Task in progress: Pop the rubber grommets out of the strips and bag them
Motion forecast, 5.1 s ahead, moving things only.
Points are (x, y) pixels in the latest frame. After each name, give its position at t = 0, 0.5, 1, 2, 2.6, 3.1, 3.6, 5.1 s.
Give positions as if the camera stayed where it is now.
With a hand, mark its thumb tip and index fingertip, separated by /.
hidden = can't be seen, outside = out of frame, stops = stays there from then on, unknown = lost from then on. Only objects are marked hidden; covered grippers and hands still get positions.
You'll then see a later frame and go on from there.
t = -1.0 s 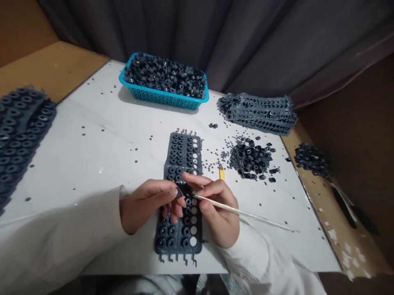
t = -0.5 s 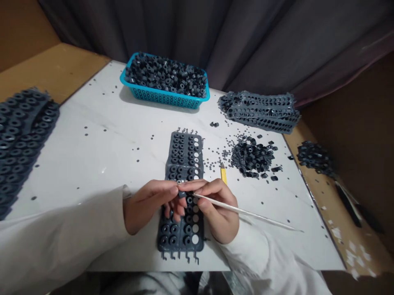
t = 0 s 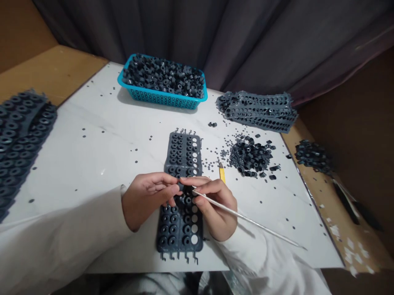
white flat stick tool: (246, 218) (245, 217) (244, 214) (253, 242) (245, 212) (245, 212) (245, 218) (245, 217)
left hand: (182, 187)/(177, 185) (181, 187)/(181, 195) (181, 185)/(181, 203) (181, 196)/(181, 204) (182, 195)/(180, 204) (182, 192)/(182, 204) (178, 189)/(179, 208) (181, 188)/(179, 207)
right hand: (196, 197)/(196, 196) (199, 202)/(199, 199) (200, 201)/(200, 198) (193, 202)/(193, 199) (203, 191)/(203, 191) (200, 197)/(200, 197) (196, 201)/(198, 199) (200, 202)/(200, 201)

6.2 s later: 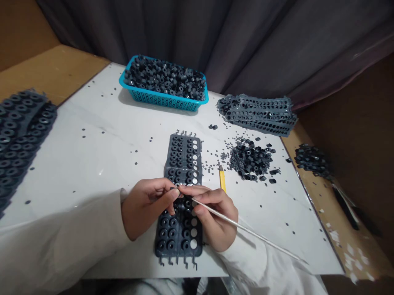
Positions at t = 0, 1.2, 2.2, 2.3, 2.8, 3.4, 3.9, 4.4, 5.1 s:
white flat stick tool: hidden hidden hidden hidden hidden (379, 205) (347, 186) (262, 182) (234, 191)
left hand: (180, 190)/(176, 203) (181, 190)/(180, 192) (180, 190)/(180, 194) (180, 191)/(180, 195) (178, 184)/(178, 184) (182, 192)/(179, 188) (173, 183)/(174, 179) (187, 166)/(190, 157) (193, 152)/(195, 148)
right hand: (195, 207)/(197, 204) (198, 204)/(198, 202) (205, 194)/(203, 195) (205, 194)/(203, 196) (203, 191)/(203, 192) (322, 153)/(307, 159) (274, 150)/(272, 155) (210, 161)/(214, 162) (227, 158)/(219, 157)

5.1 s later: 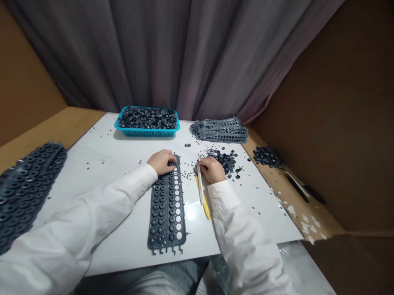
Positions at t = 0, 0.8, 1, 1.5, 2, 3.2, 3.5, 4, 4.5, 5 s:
yellow pry tool: (204, 201) (205, 184) (205, 179) (197, 153) (198, 156) (191, 161) (191, 162) (189, 161) (195, 161) (210, 230)
left hand: (174, 167)/(176, 164) (174, 166)/(176, 163) (175, 166)/(176, 163) (175, 167)/(177, 163) (175, 166)/(176, 164) (169, 166)/(174, 165) (169, 166)/(172, 166) (171, 164)/(170, 167) (172, 163)/(172, 163) (171, 234)/(176, 229)
right hand: (201, 166)/(195, 166) (203, 187)/(198, 181) (200, 172)/(192, 164) (190, 153)/(194, 157) (188, 156)/(194, 156) (180, 161)/(182, 165) (181, 161)/(182, 166) (181, 162)/(182, 165) (184, 158)/(185, 162) (194, 223)/(198, 231)

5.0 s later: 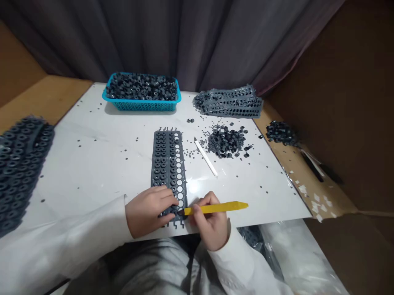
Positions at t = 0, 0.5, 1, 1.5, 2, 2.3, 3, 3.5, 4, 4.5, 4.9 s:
yellow pry tool: (214, 208) (211, 223) (213, 226) (224, 211) (213, 211) (210, 211) (213, 200) (211, 203) (214, 191) (213, 192) (211, 194)
left hand: (173, 211)/(178, 206) (176, 212)/(176, 212) (176, 216)/(172, 222) (166, 195)/(170, 194) (175, 206)/(176, 205) (178, 205)/(175, 210) (173, 197)/(180, 198) (177, 195)/(176, 199) (175, 182)/(178, 184) (177, 191)/(179, 191) (177, 192)/(175, 195)
right hand: (196, 202)/(201, 210) (190, 212)/(193, 219) (187, 213)/(191, 220) (190, 203)/(196, 209) (185, 203)/(191, 209) (186, 204)/(190, 210) (185, 195)/(190, 200) (186, 197)/(190, 203) (187, 187)/(193, 191) (186, 188)/(191, 192) (186, 190)/(190, 195)

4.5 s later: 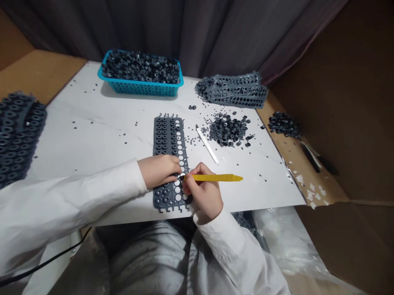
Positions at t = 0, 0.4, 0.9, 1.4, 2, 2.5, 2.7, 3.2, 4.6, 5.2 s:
yellow pry tool: (214, 178) (211, 180) (247, 188) (212, 164) (205, 163) (207, 164) (217, 159) (209, 157) (222, 154) (222, 155)
left hand: (177, 177)/(179, 177) (177, 178)/(174, 181) (168, 153)/(170, 155) (166, 159)/(166, 158) (178, 167)/(182, 168) (177, 153)/(176, 155) (172, 146)/(170, 150) (177, 164)/(180, 162) (156, 66)/(155, 65) (154, 55)/(153, 53)
right hand: (187, 173)/(192, 177) (187, 175)/(190, 180) (201, 174)/(207, 179) (187, 164)/(194, 167) (186, 165)/(189, 168) (186, 167)/(191, 168) (188, 160)/(195, 163) (186, 159)/(192, 161) (197, 145)/(201, 152) (197, 143)/(201, 152)

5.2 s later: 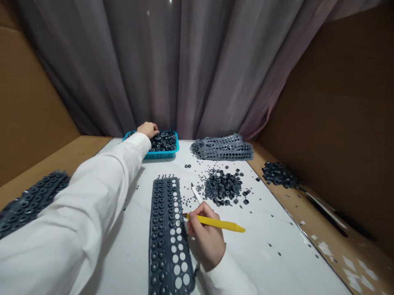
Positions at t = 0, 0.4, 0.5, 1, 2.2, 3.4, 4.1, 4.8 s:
yellow pry tool: (215, 223) (213, 222) (213, 221) (208, 210) (195, 214) (192, 212) (201, 215) (201, 215)
left hand: (159, 133)/(158, 131) (156, 130)/(155, 129) (153, 127)/(153, 126) (171, 179)/(172, 177) (168, 193)/(167, 197) (172, 213)/(173, 216) (174, 218)/(173, 221) (168, 197)/(167, 199)
right hand: (189, 209)/(195, 219) (189, 210)/(194, 219) (189, 210)/(194, 218) (188, 204)/(193, 211) (181, 208)/(186, 220) (182, 205)/(184, 215) (180, 213)/(187, 219) (180, 215)/(186, 220)

